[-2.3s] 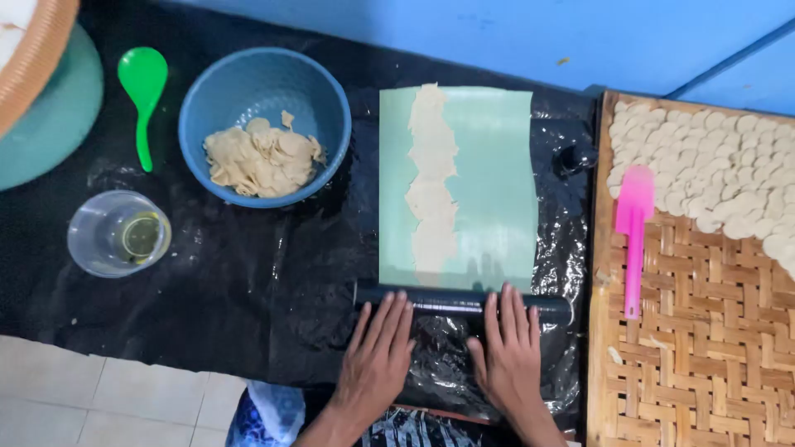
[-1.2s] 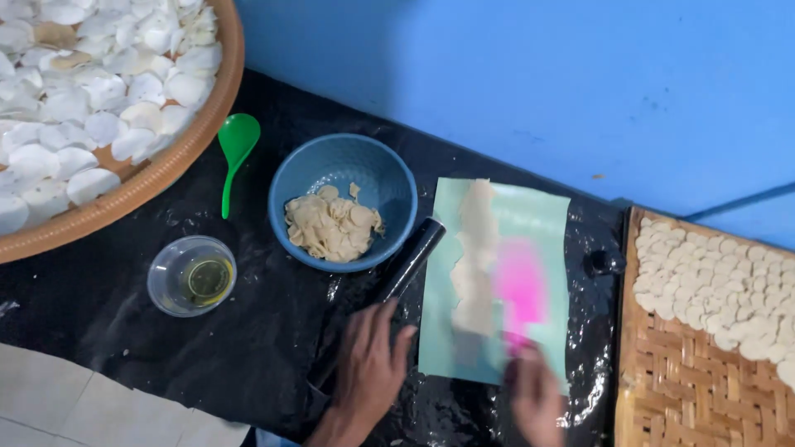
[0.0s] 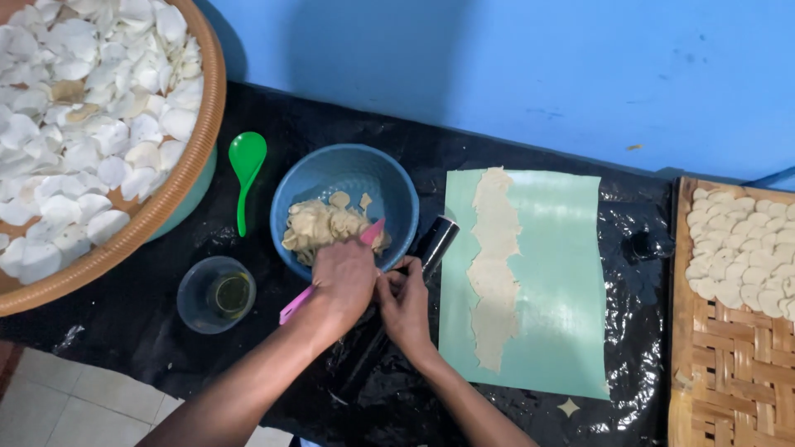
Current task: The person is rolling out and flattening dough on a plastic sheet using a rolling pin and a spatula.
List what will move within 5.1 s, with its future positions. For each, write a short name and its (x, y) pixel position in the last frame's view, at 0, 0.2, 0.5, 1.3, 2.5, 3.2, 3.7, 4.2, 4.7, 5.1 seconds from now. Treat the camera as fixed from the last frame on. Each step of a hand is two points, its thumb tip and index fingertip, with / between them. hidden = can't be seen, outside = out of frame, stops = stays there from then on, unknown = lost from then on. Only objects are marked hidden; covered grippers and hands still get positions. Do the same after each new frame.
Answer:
black rolling pin: (393, 310) (393, 310) (393, 310) (393, 310) (393, 310) (393, 310) (391, 313) (424, 304) (455, 326) (424, 309)
pink spatula: (335, 269) (328, 264) (317, 269) (359, 235) (281, 314) (331, 229) stops
small lump of dough: hidden (387, 247) (390, 254) (539, 318) (517, 352) (472, 353) (436, 358) (456, 368) (456, 368) (472, 355)
left hand: (367, 272)/(358, 266) (353, 270)/(342, 266) (353, 254)/(331, 264) (365, 263)/(361, 244) (332, 348)/(325, 343) (345, 281)/(323, 256) (380, 349)/(360, 329) (430, 361)/(408, 338) (450, 386)/(429, 351) (417, 357)/(394, 322)
right hand: (378, 272)/(388, 266) (377, 271)/(387, 267) (378, 272)/(386, 270) (523, 312)/(530, 289) (528, 332)/(521, 318) (499, 323)/(493, 309) (462, 314)/(454, 301) (577, 312)/(591, 292) (629, 406)/(633, 404) (469, 357)/(483, 330)

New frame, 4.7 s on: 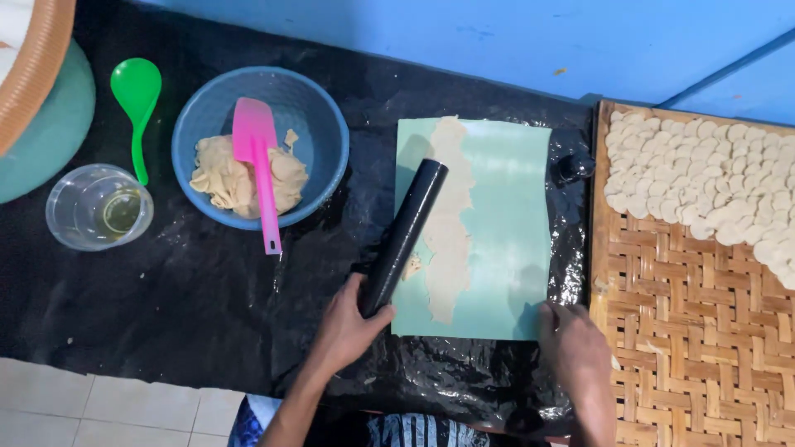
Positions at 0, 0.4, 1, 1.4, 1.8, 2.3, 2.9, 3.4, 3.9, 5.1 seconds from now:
black rolling pin: (394, 256) (362, 240) (378, 236) (407, 246) (402, 240) (400, 207) (404, 209) (390, 185) (387, 210) (416, 219)
small lump of dough: (412, 264) (410, 264) (413, 248) (415, 248) (416, 248) (417, 248) (417, 248) (419, 265) (417, 256) (415, 208)
left hand: (392, 308)/(370, 280) (358, 283)/(332, 252) (368, 259)/(352, 226) (397, 262)/(390, 227) (407, 242)/(376, 199) (399, 167)/(369, 134) (390, 228)/(371, 200) (369, 205)/(355, 205) (370, 234)/(351, 221) (401, 174)/(373, 137)
right hand: (546, 306)/(549, 306) (409, 280)/(421, 253) (422, 267)/(422, 235) (441, 236)/(449, 198) (434, 221)/(446, 180) (434, 150)/(450, 114) (429, 135)/(434, 129) (424, 245)/(417, 231) (422, 274)/(417, 263) (436, 157)/(448, 122)

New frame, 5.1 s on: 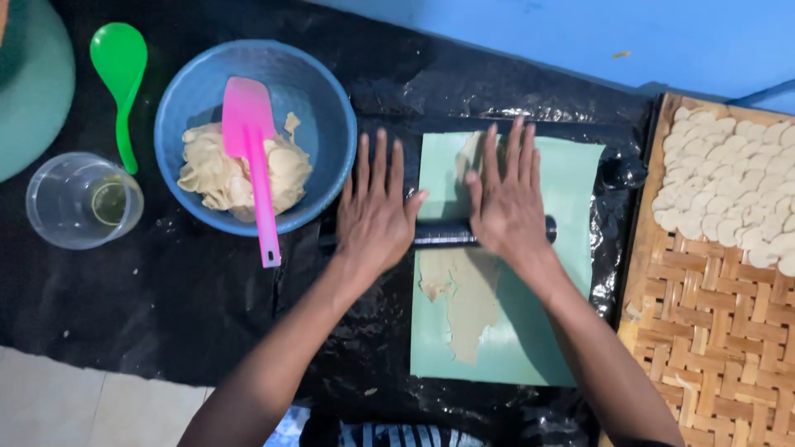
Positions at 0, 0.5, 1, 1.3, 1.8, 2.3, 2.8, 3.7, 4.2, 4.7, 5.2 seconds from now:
black rolling pin: (437, 233) (444, 258) (449, 276) (444, 294) (468, 324) (477, 284) (458, 285) (473, 315) (471, 253) (469, 276) (480, 224)
left hand: (425, 193)/(395, 143) (421, 261)/(405, 224) (428, 283)/(407, 227) (392, 314)/(410, 270) (411, 283)/(424, 243) (448, 226)/(430, 173) (429, 283)/(412, 231) (422, 310)/(420, 272) (441, 209)/(415, 158) (442, 270)/(411, 218) (448, 147)/(420, 97)
right hand: (470, 173)/(490, 128) (511, 169)/(516, 137) (477, 253)/(496, 208) (469, 309)/(499, 255) (437, 375)/(478, 298) (508, 202)/(556, 157) (493, 278)/(529, 238) (485, 305)/(505, 268) (490, 206)/(508, 159) (479, 260)/(506, 215) (499, 134)/(538, 89)

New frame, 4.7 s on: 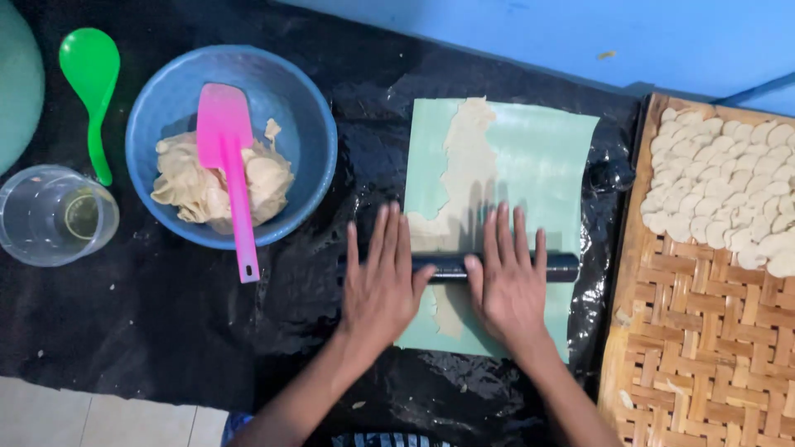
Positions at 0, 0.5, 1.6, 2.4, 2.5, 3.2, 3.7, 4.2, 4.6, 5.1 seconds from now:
black rolling pin: (458, 268) (468, 213) (474, 215) (482, 264) (482, 264) (482, 264) (482, 264) (482, 264) (476, 223) (478, 265)
pink spatula: (231, 173) (231, 173) (231, 173) (244, 163) (231, 163) (208, 171) (175, 175) stops
tiny dough scrap: (272, 129) (272, 129) (272, 129) (272, 129) (272, 129) (391, 197) (470, 242) (443, 260) (441, 256) hidden
left hand: (433, 268)/(401, 217) (437, 145)/(409, 97) (447, 151)/(410, 107) (244, 214)/(223, 189) (219, 215)/(204, 179) (215, 236)/(187, 196) (308, 269)/(297, 245) (377, 246)/(369, 214) (430, 219)/(438, 183) (437, 277)/(429, 235)
right hand: (469, 259)/(495, 213) (487, 133)/(524, 89) (491, 153)/(515, 110) (525, 141)/(517, 146) (495, 157)/(488, 157) (309, 130)/(313, 137) (458, 242)/(454, 233) (449, 271)/(448, 258) (505, 256)/(502, 227) (473, 219)/(478, 179)

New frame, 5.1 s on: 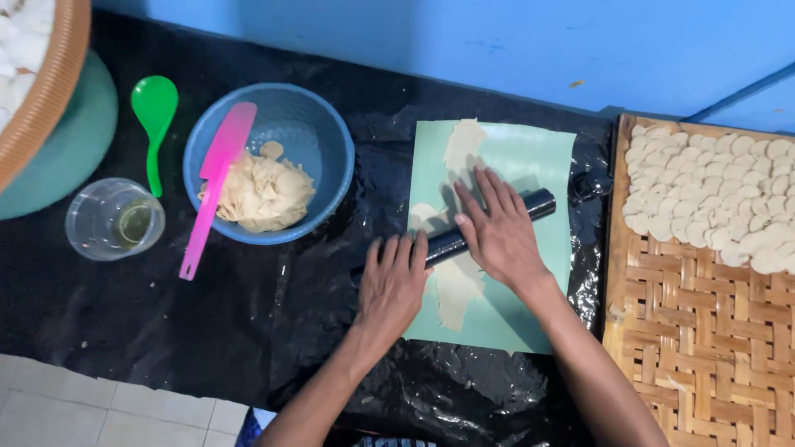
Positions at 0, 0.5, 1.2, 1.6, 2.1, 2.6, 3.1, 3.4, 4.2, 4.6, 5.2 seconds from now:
black rolling pin: (455, 240) (454, 235) (476, 270) (462, 243) (464, 275) (464, 227) (456, 297) (467, 303) (465, 285) stops
pink spatula: (215, 184) (215, 184) (215, 184) (215, 184) (215, 184) (215, 184) (215, 184) (218, 189) (232, 216) (236, 220) (238, 226)
left hand: (431, 271)/(422, 234) (451, 286)/(419, 239) (423, 304)/(429, 265) (441, 240)/(409, 195) (445, 291)/(417, 243) (440, 193)/(408, 144) (407, 331)/(404, 288) (235, 252)/(178, 212) (200, 243)/(212, 239) (220, 248)/(230, 230) (223, 249)/(226, 249)
right hand: (458, 216)/(460, 183) (465, 237)/(475, 192) (496, 279)/(501, 248) (471, 228)/(478, 190) (471, 278)/(489, 237) (466, 190)/(483, 151) (450, 340)/(481, 297) (417, 345)/(447, 305) (327, 216)/(330, 179) (324, 214)/(328, 177) (321, 211)/(322, 173)

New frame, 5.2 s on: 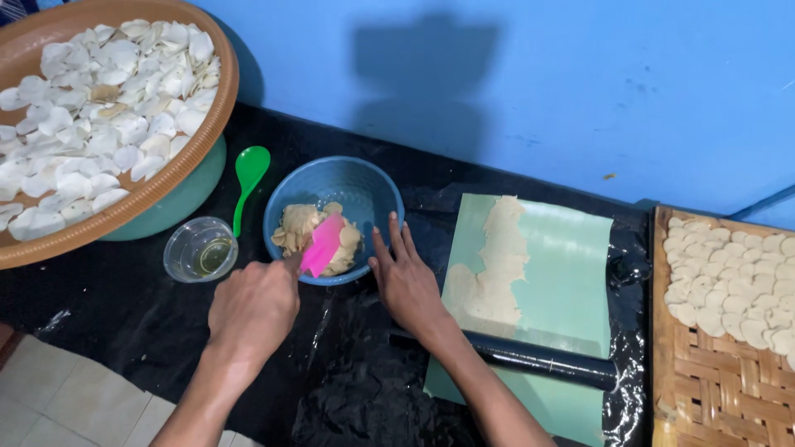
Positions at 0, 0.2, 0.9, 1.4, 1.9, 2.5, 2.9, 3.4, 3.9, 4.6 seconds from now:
black rolling pin: (503, 353) (503, 353) (503, 353) (503, 353) (503, 353) (503, 353) (503, 353) (503, 353) (503, 353) (441, 284)
pink spatula: (299, 273) (298, 274) (307, 270) (303, 257) (317, 264) (290, 263) (315, 262) (308, 266) (316, 261) (334, 246)
ragged lump of dough: hidden hidden hidden hidden (365, 246) (365, 246) (366, 242) (367, 222) (498, 291) (541, 363)
left hand: (288, 279)/(290, 282) (285, 291)/(283, 296) (302, 261)/(317, 255) (291, 260)/(304, 241) (306, 265)/(311, 268) (279, 252)/(302, 241) (308, 258)/(312, 258) (300, 263)/(310, 250) (368, 284)/(364, 257) (437, 361)/(394, 323)
right hand: (371, 261)/(376, 230) (369, 260)/(375, 229) (369, 260)/(371, 228) (371, 257)/(390, 213) (373, 258)/(394, 212) (373, 255)/(390, 212) (374, 257)/(391, 213) (371, 231)/(367, 212) (505, 294)/(501, 279) (547, 377)/(543, 352)

